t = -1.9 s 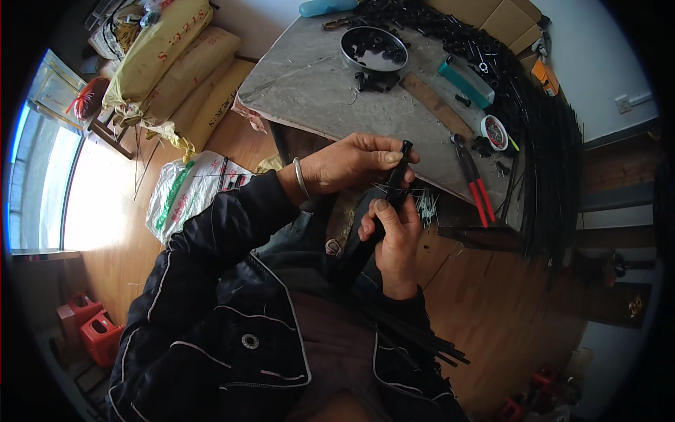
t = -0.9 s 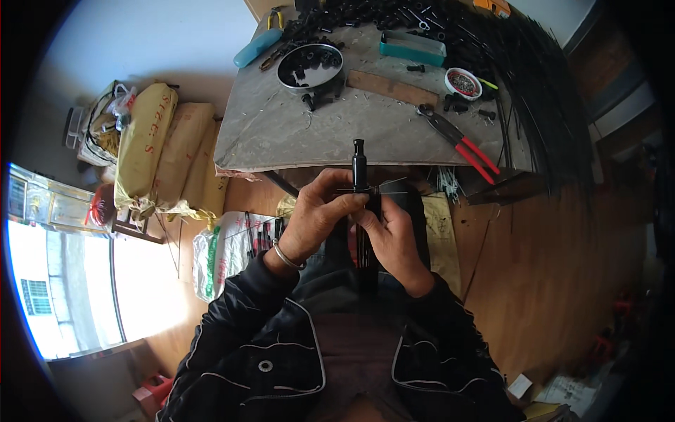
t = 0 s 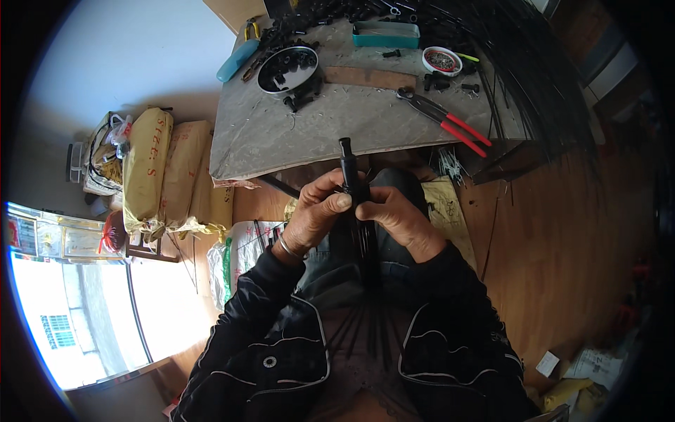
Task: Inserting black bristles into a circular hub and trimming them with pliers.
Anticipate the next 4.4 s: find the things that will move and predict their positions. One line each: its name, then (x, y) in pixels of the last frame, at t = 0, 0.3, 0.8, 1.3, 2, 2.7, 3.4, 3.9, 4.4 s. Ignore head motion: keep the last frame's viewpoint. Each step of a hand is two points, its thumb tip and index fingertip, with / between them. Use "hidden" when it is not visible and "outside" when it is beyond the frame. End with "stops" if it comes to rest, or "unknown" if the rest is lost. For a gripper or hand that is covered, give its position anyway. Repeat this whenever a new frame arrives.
black rib bundle with hub: (359, 203) (359, 200) (369, 194) (349, 188) (346, 196) (346, 195) (343, 199) (338, 196) (337, 194)
left hand: (349, 199)/(357, 181) (349, 195)/(359, 173) (381, 236)/(366, 184) (359, 168)/(356, 150) (350, 175)/(347, 158) (349, 179)/(352, 163) (342, 184)/(349, 170) (336, 182)/(347, 166) (330, 175)/(344, 162)
right hand: (355, 218)/(348, 210) (354, 202)/(346, 194) (366, 177)/(367, 176) (360, 177)/(368, 161) (351, 186)/(354, 193) (351, 197)/(361, 204) (347, 197)/(354, 201) (340, 199)/(351, 195) (339, 194)/(352, 193)

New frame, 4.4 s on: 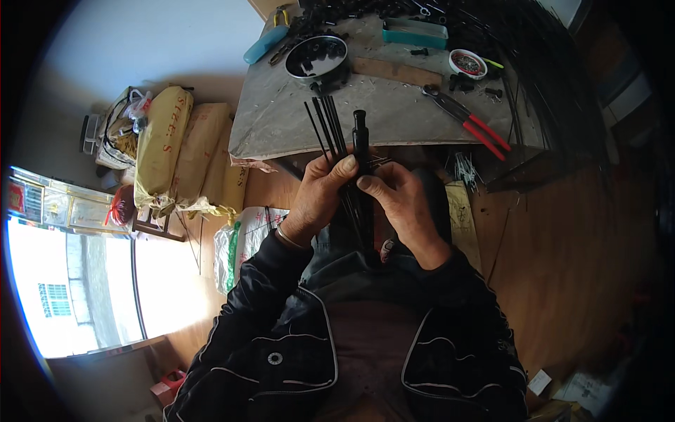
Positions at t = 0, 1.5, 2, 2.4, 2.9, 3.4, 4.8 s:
red-handled pliers: (465, 117) (465, 117) (465, 117) (465, 117) (465, 117) (462, 113) (429, 237)
left hand: (352, 159)/(366, 148) (360, 166)/(389, 167) (358, 163)/(375, 156) (361, 163)/(374, 162) (363, 167)/(375, 161) (362, 158)/(375, 172) (368, 165)/(385, 179)
right hand: (358, 180)/(371, 180) (370, 189)/(367, 164) (372, 184)/(378, 156) (385, 185)/(391, 186) (401, 169)/(401, 168) (462, 125)/(474, 123) (436, 271)/(423, 261)

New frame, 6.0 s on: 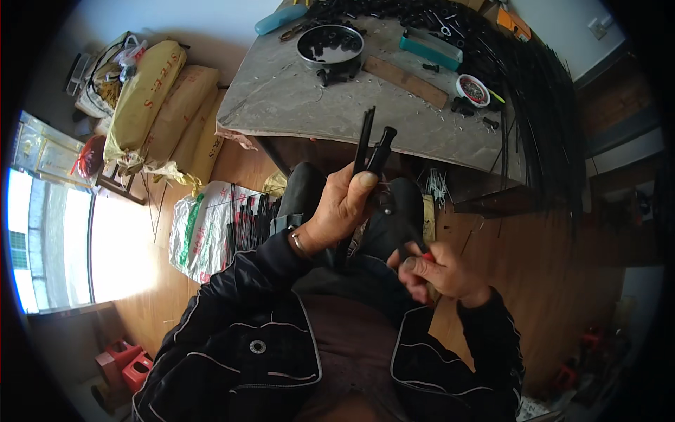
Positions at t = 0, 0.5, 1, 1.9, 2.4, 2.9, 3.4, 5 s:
red-handled pliers: (409, 245) (416, 256) (413, 253) (424, 233) (434, 202) (418, 213) (415, 217) (417, 250)
left hand: (373, 176)/(378, 188) (374, 177)/(385, 191) (371, 173)/(386, 190) (384, 171)/(388, 182) (377, 157)/(379, 178) (386, 162)/(384, 171) (376, 155)/(382, 176) (383, 171)/(389, 179)
right hand: (410, 258)/(399, 255) (415, 262)/(392, 262) (404, 259)/(404, 275) (419, 248)/(427, 249) (451, 219)/(455, 201) (422, 230)/(431, 217) (417, 245)/(414, 227) (442, 264)/(421, 273)

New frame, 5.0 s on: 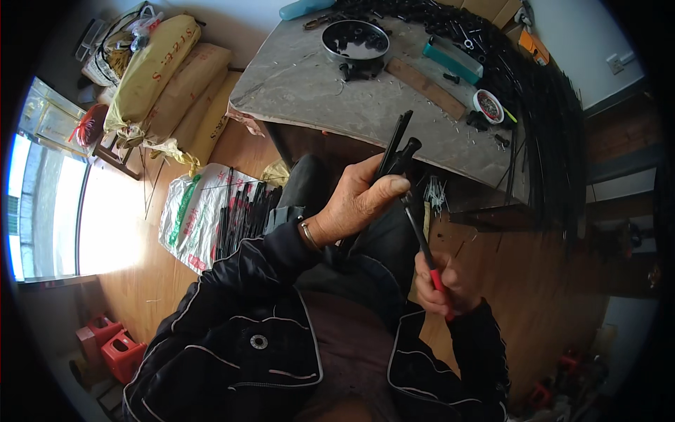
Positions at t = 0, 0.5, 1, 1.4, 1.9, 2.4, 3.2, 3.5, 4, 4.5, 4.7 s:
black rib bundle with hub: (380, 181) (375, 182) (376, 178) (383, 184) (382, 182) (383, 179) (372, 169) (372, 163) (370, 154) (371, 157) (384, 158)
red-handled pliers: (427, 256) (411, 257) (423, 234) (395, 262) (406, 258) (412, 258) (422, 227) (486, 106) (488, 96) (472, 139) (442, 162)
left hand: (404, 175)/(405, 183) (394, 179)/(393, 179) (392, 162)/(397, 186) (396, 170)/(401, 197) (397, 166)/(403, 195) (399, 165)/(405, 194) (381, 140)/(397, 171) (379, 139)/(394, 168) (378, 135)/(391, 162) (383, 139)/(397, 157) (396, 145)/(410, 156)
right hand: (447, 272)/(425, 278) (430, 268)/(414, 289) (424, 259)/(428, 230) (404, 266)/(399, 301) (410, 272)/(384, 250) (414, 270)/(388, 249) (408, 241)/(405, 237) (487, 114)/(492, 109) (485, 100)/(492, 102) (461, 129)/(457, 150) (426, 155)/(410, 161)

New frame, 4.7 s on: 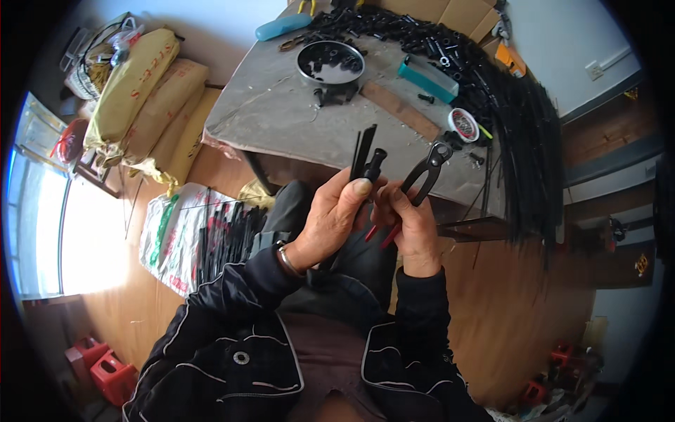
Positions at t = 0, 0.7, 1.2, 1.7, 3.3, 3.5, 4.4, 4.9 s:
black rib bundle with hub: (355, 192) (356, 198) (354, 198) (354, 199) (357, 201) (360, 200) (347, 204) (352, 204)
red-handled pliers: (413, 192) (404, 205) (398, 204) (400, 207) (389, 276) (391, 277) (397, 277) (404, 261)
left hand: (367, 180)/(381, 188) (365, 186)/(374, 194) (359, 186)/(371, 187) (360, 187)/(371, 190) (357, 181)/(371, 214) (367, 190)/(375, 220) (357, 184)/(366, 216) (365, 190)/(369, 207)
right hand: (397, 187)/(381, 192) (379, 200)/(368, 190) (374, 199)/(363, 194) (376, 199)/(364, 193) (373, 274)/(364, 272) (377, 274)/(364, 275) (379, 273)/(375, 270) (381, 262)/(385, 257)

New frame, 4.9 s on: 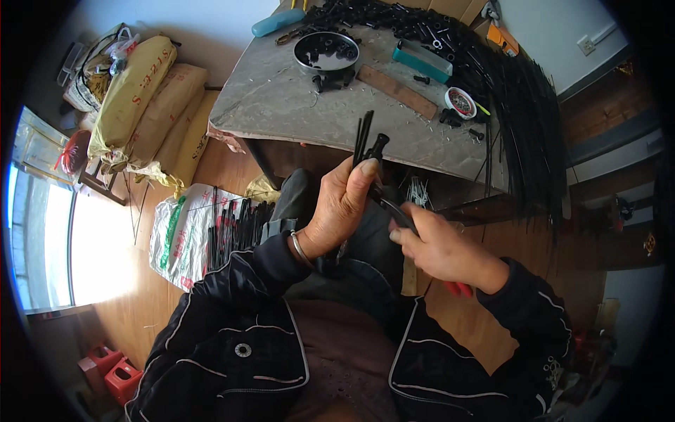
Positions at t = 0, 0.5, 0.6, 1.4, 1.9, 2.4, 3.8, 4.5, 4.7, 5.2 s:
black rib bundle with hub: (359, 177) (315, 147) (325, 141) (439, 232) (352, 213) (355, 216) (385, 194) (365, 189) (366, 185) (363, 180)
red-handled pliers: (413, 232) (392, 130) (395, 126) stops
left hand: (370, 161)/(376, 180) (343, 123)/(334, 131) (355, 117)/(342, 124) (410, 222)/(412, 218) (371, 182)/(374, 170) (372, 191)/(373, 177) (396, 177)/(397, 182) (323, 58)/(318, 53) (321, 65)/(315, 59) (378, 123)/(390, 134)
right hand: (391, 234)/(395, 230) (365, 130)/(385, 120) (368, 124)/(388, 114) (418, 217)/(416, 219) (340, 211)/(349, 206) (364, 200)/(365, 202) (374, 193)/(376, 185) (366, 186)/(368, 187) (368, 181)/(369, 183) (362, 173)/(365, 173)

